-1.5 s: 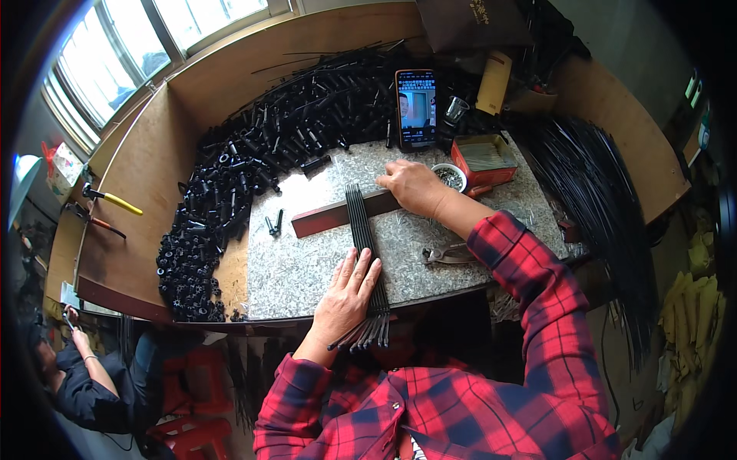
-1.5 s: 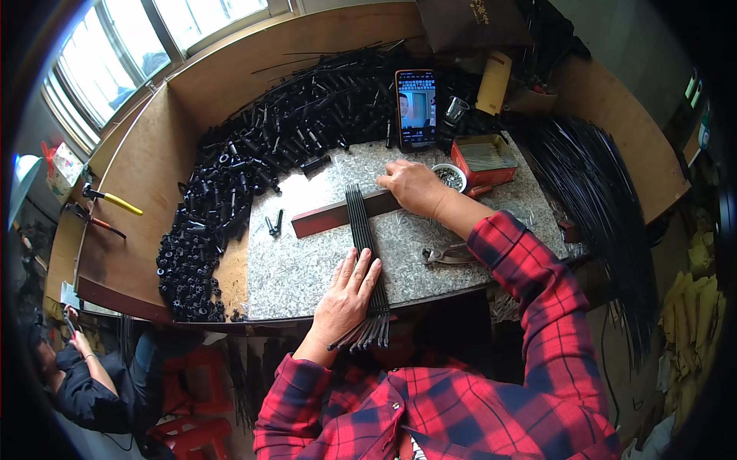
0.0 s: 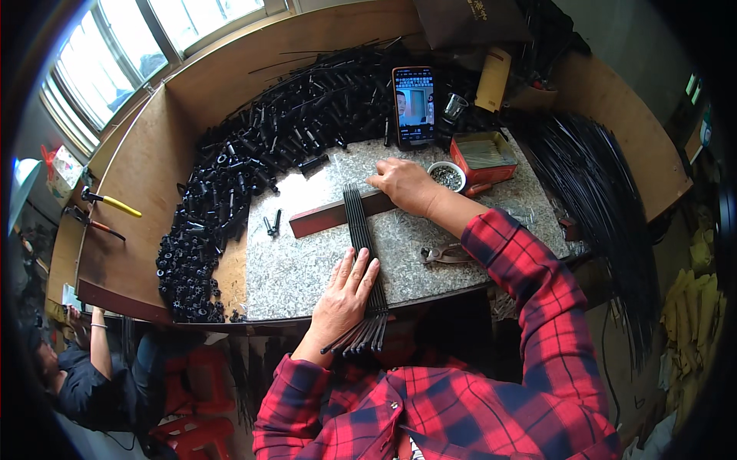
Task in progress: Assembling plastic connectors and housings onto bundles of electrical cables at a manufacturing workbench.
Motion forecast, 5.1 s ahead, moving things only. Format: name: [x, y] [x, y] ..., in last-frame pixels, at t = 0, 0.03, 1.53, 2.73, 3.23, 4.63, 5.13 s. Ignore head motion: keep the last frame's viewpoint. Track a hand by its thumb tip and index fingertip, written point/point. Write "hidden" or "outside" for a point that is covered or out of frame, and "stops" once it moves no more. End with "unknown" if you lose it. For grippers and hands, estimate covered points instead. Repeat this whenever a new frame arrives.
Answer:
right hand: [383, 185]/[379, 184] [382, 185]/[379, 184] [378, 185]/[373, 184] [488, 157]/[486, 153] [474, 143]/[481, 139] [441, 298]/[409, 287] [444, 310]/[419, 303]

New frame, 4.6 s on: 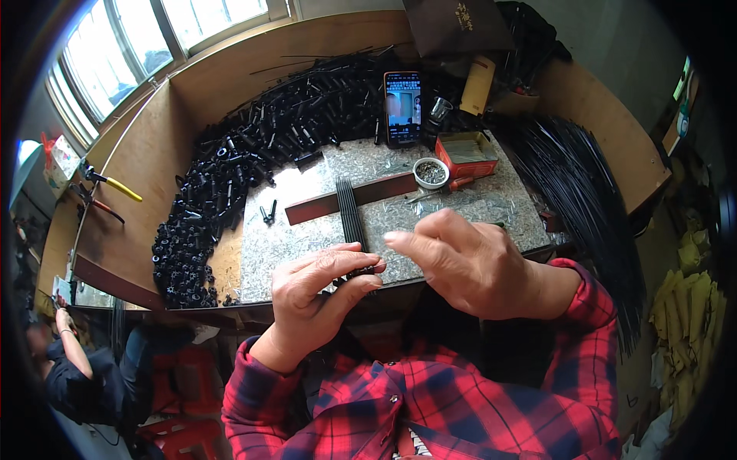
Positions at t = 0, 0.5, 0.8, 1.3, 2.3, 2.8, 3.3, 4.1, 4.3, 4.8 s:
bundle of thin black rods: [355, 236] [354, 237] [352, 237] [355, 237] [335, 193] [331, 273] [435, 188] [380, 273] [385, 268] [394, 306]
thin silver wire: hidden [388, 262] [377, 272] [346, 288] hidden hidden hidden hidden hidden hidden
left hand: [374, 278]/[373, 259] [392, 294]/[383, 261] [391, 302]/[380, 259] [396, 316]/[382, 268] [381, 245]/[377, 240] [289, 258]/[306, 257] [394, 330]/[405, 323] [377, 253]/[363, 197] [389, 270]/[381, 218] [407, 372]/[368, 241]
right hand: [427, 259]/[398, 240] [429, 265]/[407, 252] [418, 272]/[396, 259] [376, 300]/[352, 266] [403, 60]/[411, 69] [361, 294]/[346, 288] [401, 200]/[393, 220] [368, 319]/[366, 311] [385, 322]/[368, 314] [365, 290]/[370, 291]

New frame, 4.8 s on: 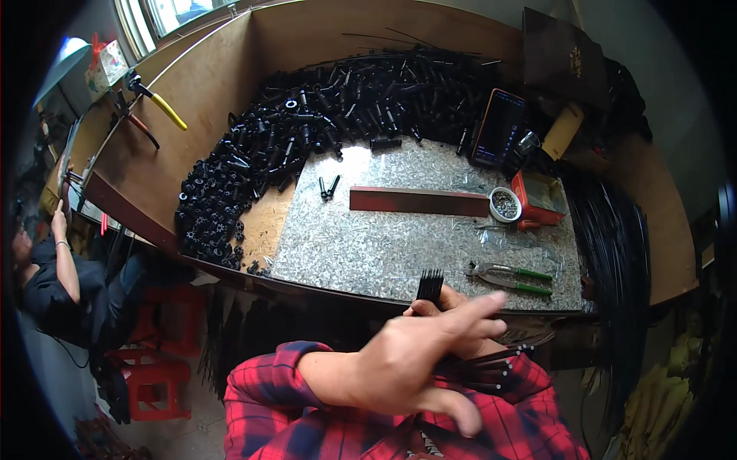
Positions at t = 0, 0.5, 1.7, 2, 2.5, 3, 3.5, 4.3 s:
bundle of thin black rods: [435, 328] [424, 332] [419, 330] [417, 334] stops
short black plastic stem connector: hidden [297, 162] [350, 237] [362, 250] [387, 275] [377, 264] [382, 259] [394, 260]
left hand: [469, 416]/[483, 282] [302, 169]/[298, 156] [348, 222]/[354, 216] [377, 247]/[390, 240] [402, 281]/[400, 264] [376, 262]/[379, 238] [374, 258]/[380, 238] [387, 259]/[392, 239]

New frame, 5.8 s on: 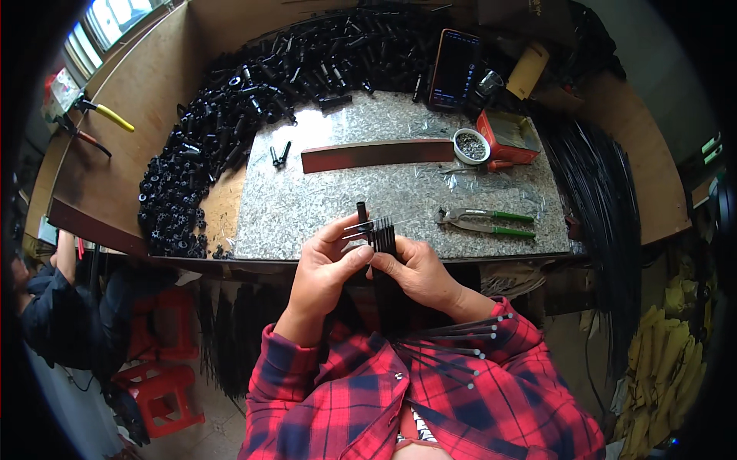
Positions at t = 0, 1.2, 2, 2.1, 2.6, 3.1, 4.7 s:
short black plastic stem connector: [363, 216] [358, 223] [357, 223] [357, 222] [356, 222] [355, 224] [349, 223]
left hand: [364, 245]/[364, 216] [371, 239]/[365, 224] [369, 241]/[363, 224] [369, 240]/[363, 223] [369, 241]/[362, 223] [364, 246]/[360, 222] [341, 239]/[359, 226]
right hand: [372, 257]/[368, 257] [482, 99]/[455, 76] [385, 277]/[384, 270] [378, 273]/[376, 270] [374, 266]/[369, 267] [374, 270]/[365, 260] [368, 268]/[369, 270]

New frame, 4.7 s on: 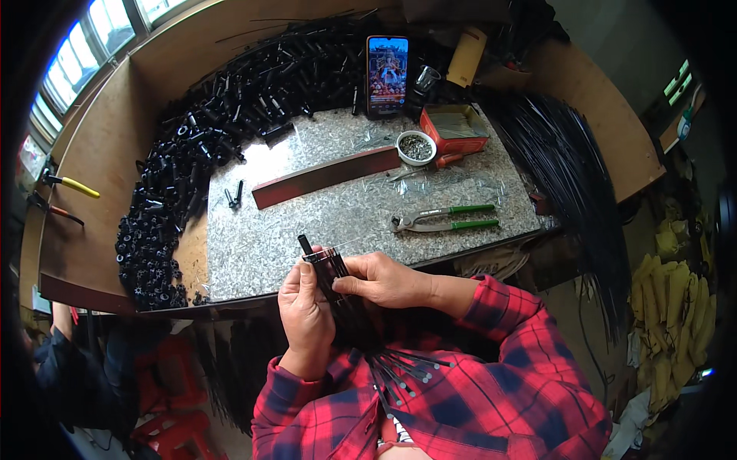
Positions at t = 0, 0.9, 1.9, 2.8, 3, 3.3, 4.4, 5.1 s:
bundle of thin black rods: [355, 319] [350, 318] [352, 318] [353, 318] [353, 320] [353, 318] [343, 308] [349, 314]
right hand: [335, 287]/[338, 289] [333, 285]/[331, 288] [330, 285]/[323, 280] [332, 284]/[328, 286] [334, 287]/[327, 287] [335, 287]/[328, 287] [281, 137]/[276, 133] [310, 188]/[304, 179]

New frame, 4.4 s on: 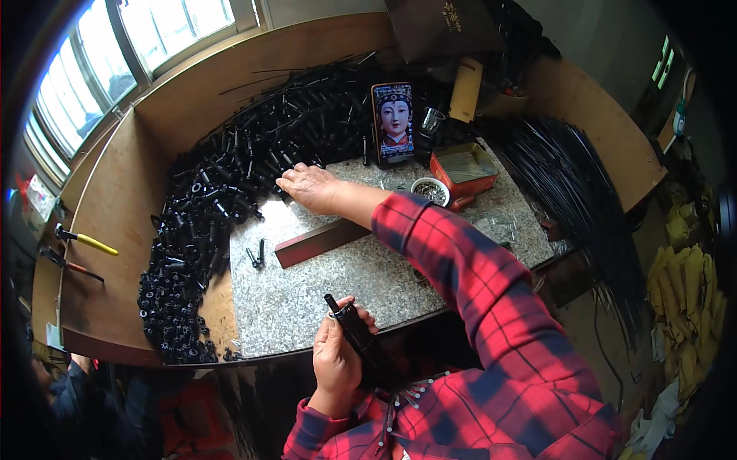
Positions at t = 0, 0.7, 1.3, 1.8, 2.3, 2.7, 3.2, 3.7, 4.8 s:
bundle of thin black rods: [374, 359] [381, 364] [384, 366] [384, 372] [389, 370] [389, 373] [379, 370] [383, 370] [373, 367]
thin silver wire: [341, 310] [349, 317] [351, 317] [352, 318] [353, 321] [350, 322] [335, 322] [340, 322] hidden
short black plastic stem connector: [334, 306] [343, 310] [358, 310] [359, 311] hidden hidden hidden hidden hidden
long black plastic sleeve housing: hidden [331, 243] [347, 285] [341, 289] [348, 294] [348, 296] [337, 294] [340, 295] [321, 297]
left hand: [331, 320]/[348, 298] [337, 323]/[357, 300] [351, 324]/[371, 300] [350, 324]/[373, 302] [359, 327]/[379, 308] [357, 327]/[382, 313] [341, 327]/[369, 318] [347, 326]/[368, 308] [325, 325]/[337, 301]
right hand: [296, 193]/[290, 189] [333, 250]/[326, 241] [354, 287]/[332, 266] [339, 296]/[323, 272] [330, 307]/[337, 268] [327, 307]/[341, 270] [337, 317]/[340, 274] [361, 329]/[350, 306] [350, 331]/[358, 337]

